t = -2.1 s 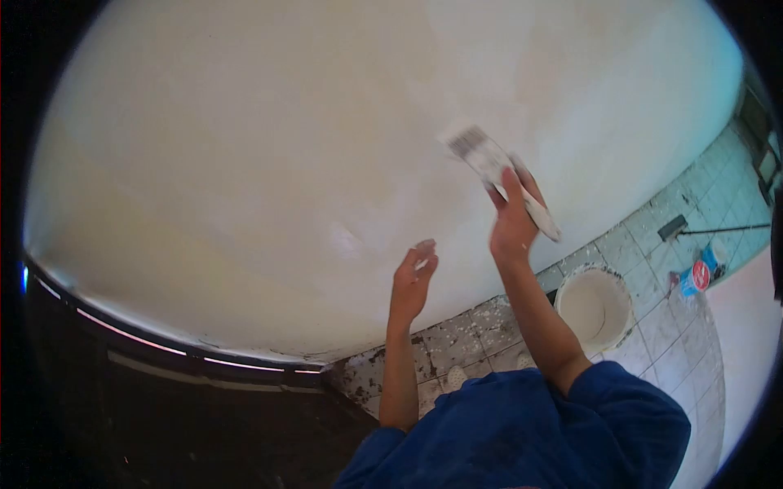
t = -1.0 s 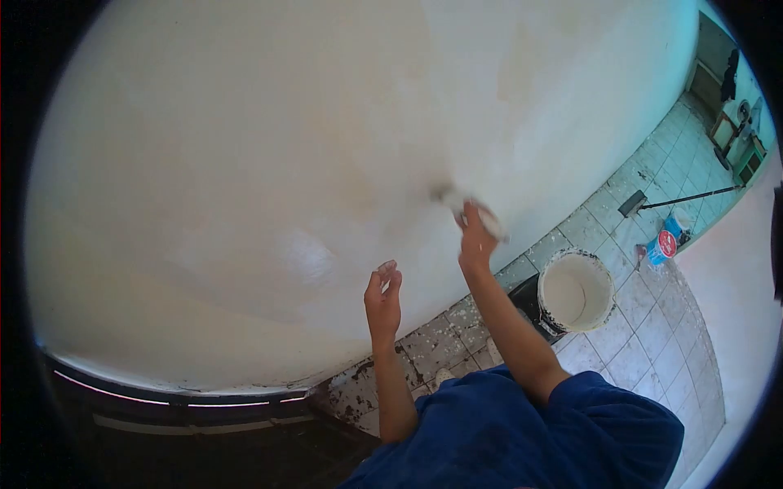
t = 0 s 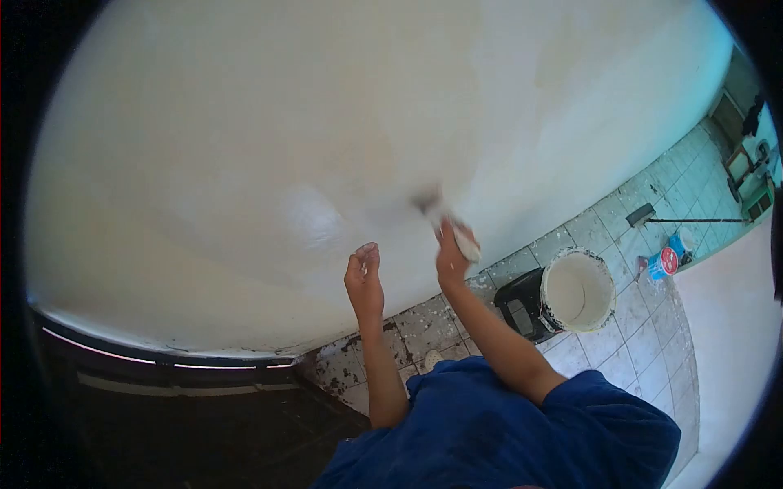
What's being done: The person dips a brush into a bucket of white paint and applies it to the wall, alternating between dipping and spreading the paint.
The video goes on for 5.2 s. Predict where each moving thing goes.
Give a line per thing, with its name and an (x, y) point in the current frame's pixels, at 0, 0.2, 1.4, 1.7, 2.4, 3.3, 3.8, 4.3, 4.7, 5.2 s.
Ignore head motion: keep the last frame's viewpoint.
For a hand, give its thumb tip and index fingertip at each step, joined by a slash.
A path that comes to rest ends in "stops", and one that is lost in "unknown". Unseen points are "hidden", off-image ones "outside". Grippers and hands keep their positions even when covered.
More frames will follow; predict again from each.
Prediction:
white paint-covered paintbrush: (445, 221) (444, 206) (390, 250) (373, 238) (594, 312) (584, 304) (573, 296) (579, 302) (565, 300) (587, 287)
left hand: (374, 252)/(374, 246) (368, 259)/(370, 255) (310, 300)/(313, 296) (328, 301)/(330, 295) (512, 296)/(505, 288) (560, 333)/(554, 310) (558, 336)/(553, 312) (555, 332)/(551, 310) (562, 336)/(556, 316) (538, 334)/(518, 315)
right hand: (449, 222)/(450, 222) (447, 197)/(447, 197) (391, 244)/(394, 242) (374, 247)/(377, 247) (589, 312)/(596, 310) (581, 302)/(587, 299) (570, 298)/(574, 295) (584, 302)/(583, 296) (563, 301)/(565, 295) (589, 288)/(589, 281)

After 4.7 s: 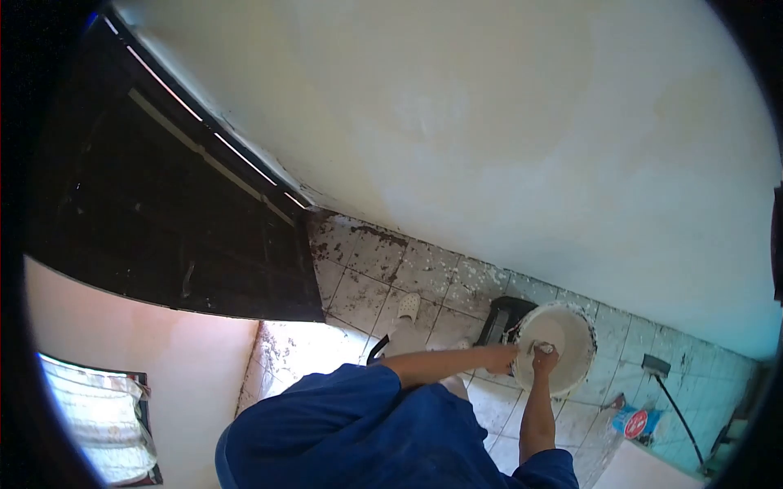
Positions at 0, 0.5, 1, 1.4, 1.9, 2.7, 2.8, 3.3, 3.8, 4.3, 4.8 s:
white paint-covered paintbrush: (538, 348) (564, 359) (548, 349) (545, 348) (569, 345) (583, 359) (583, 363) (576, 371) (600, 376) (602, 348) (515, 265)
left hand: (507, 371)/(519, 351) (488, 342)/(490, 312) (515, 359)/(524, 335) (477, 356)/(481, 337) (527, 325)/(526, 302) (478, 315)/(475, 299) (481, 324)/(478, 307) (491, 328)/(488, 312) (490, 320)/(487, 300) (478, 320)/(476, 301) (457, 287)/(464, 278)
right hand: (537, 347)/(543, 345) (565, 361)/(571, 357) (545, 342)/(547, 351) (546, 344)/(546, 350) (576, 360)/(574, 355) (588, 373)/(586, 365) (589, 369)/(585, 362) (580, 385)/(578, 375) (604, 388)/(604, 379) (606, 353)/(605, 342) (516, 269)/(527, 260)

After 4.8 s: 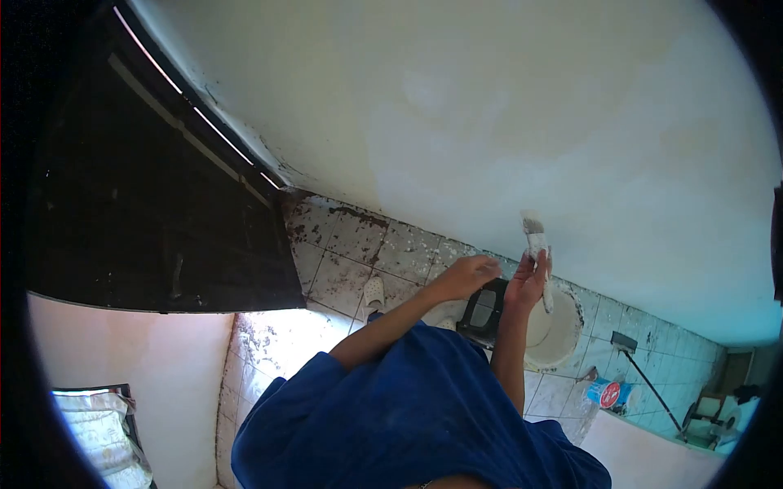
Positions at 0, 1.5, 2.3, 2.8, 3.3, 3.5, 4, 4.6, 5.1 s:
white paint-covered paintbrush: (540, 252) (393, 191) (364, 131) (373, 134) (373, 179) (367, 126) (372, 165) (371, 167) (368, 182)
left hand: (497, 272)/(496, 264) (378, 186)/(382, 192) (316, 147)/(324, 151) (317, 149)/(324, 154) (313, 155)/(318, 161) (308, 154)/(314, 159) (300, 156)/(305, 160) stops
right hand: (543, 256)/(547, 248) (394, 199)/(388, 204) (357, 138)/(357, 149) (368, 138)/(366, 152) (369, 178)/(372, 189) (358, 133)/(357, 147) (365, 167)/(369, 178) (366, 170)/(365, 182) (367, 180)/(369, 193)

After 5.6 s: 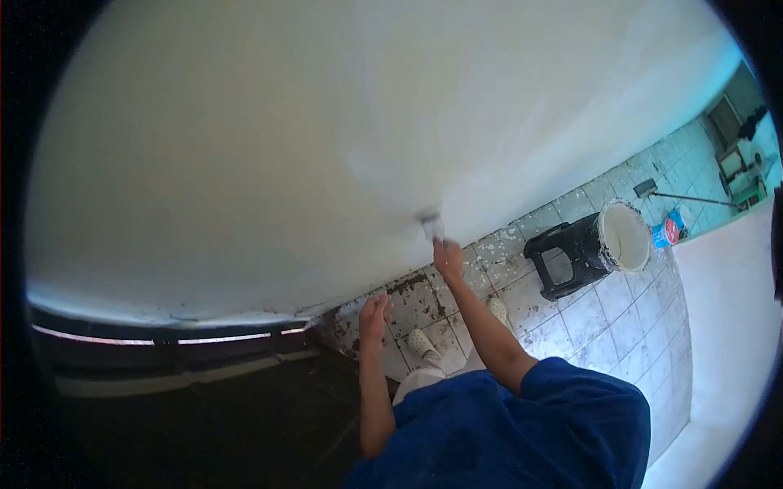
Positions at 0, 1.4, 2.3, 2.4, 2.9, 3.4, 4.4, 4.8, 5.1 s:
white paint-covered paintbrush: (434, 230) (649, 267) (652, 255) (654, 252) (642, 246) (614, 243) (643, 260) (647, 232) (636, 216)
left hand: (384, 295)/(386, 295) (646, 275)/(641, 280) (647, 250)/(644, 254) (649, 245)/(647, 251) (625, 233)/(616, 241) (612, 250)/(600, 254) (606, 246)/(598, 247) (630, 246)/(622, 247) (648, 226)/(642, 229)
right hand: (438, 241)/(444, 249) (651, 284)/(659, 275) (653, 270)/(659, 254) (653, 265)/(658, 253) (642, 246)/(642, 243) (613, 245)/(613, 241) (649, 261)/(646, 261) (659, 245)/(654, 243) (649, 232)/(641, 230)

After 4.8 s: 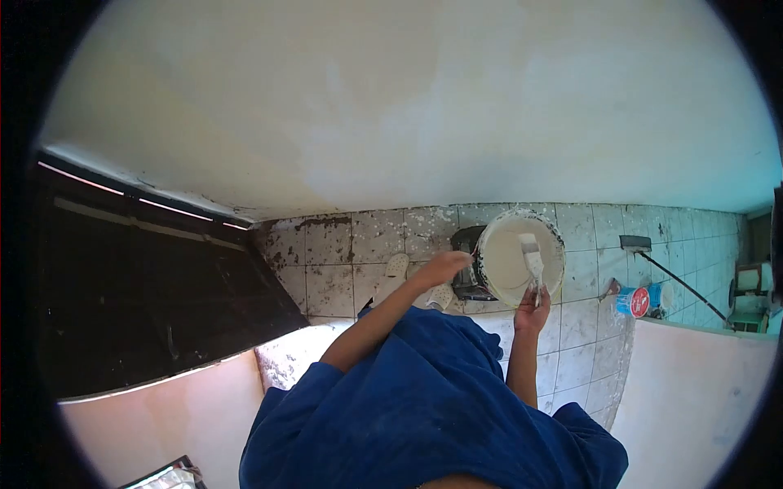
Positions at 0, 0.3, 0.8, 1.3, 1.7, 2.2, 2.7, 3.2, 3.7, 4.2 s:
white paint-covered paintbrush: (535, 264) (487, 224) (406, 212) (405, 200) (421, 145) (432, 111) (415, 129) (410, 159) (405, 180) (389, 160)
left hand: (470, 260)/(470, 258) (492, 243)/(492, 246) (406, 218)/(408, 227) (366, 210)/(370, 214) (348, 225)/(352, 230) (347, 213)/(351, 216) (347, 229)/(351, 233) (332, 241)/(337, 243) (341, 238)/(345, 239) (337, 232)/(342, 234)
right hand: (545, 289)/(541, 283) (503, 256)/(494, 247) (418, 233)/(410, 227) (402, 208)/(404, 213) (420, 154)/(422, 162) (426, 122)/(422, 135) (414, 140)/(415, 147) (410, 166)/(412, 176) (404, 180)/(409, 191) (388, 167)/(392, 177)

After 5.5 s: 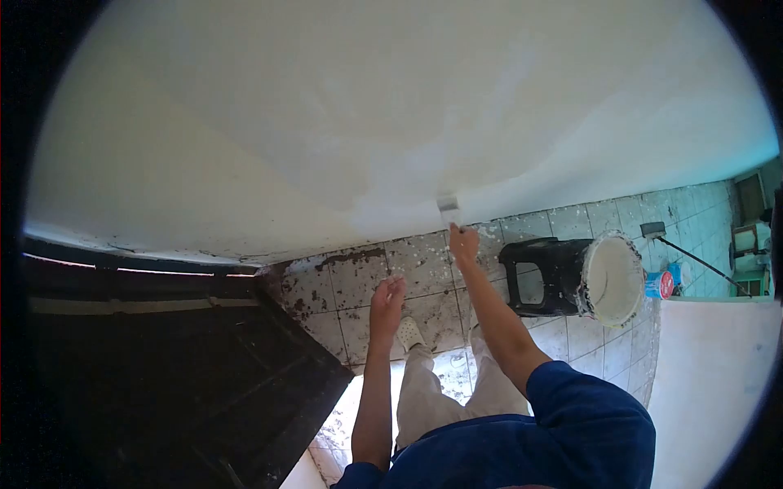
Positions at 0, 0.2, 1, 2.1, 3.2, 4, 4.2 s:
white paint-covered paintbrush: (451, 216) (452, 189) (417, 185) (601, 276) (402, 230) (382, 216) (369, 201)
left hand: (401, 282)/(401, 278) (398, 264)/(398, 259) (376, 288)/(379, 283) (589, 303)/(586, 286) (368, 315)/(358, 303) (372, 324)/(363, 312) (369, 323)/(360, 310)
right hand: (452, 221)/(456, 233) (454, 206)/(454, 226) (420, 202)/(424, 216) (607, 279)/(610, 278) (403, 233)/(404, 242) (387, 228)/(388, 240) (369, 219)/(367, 231)

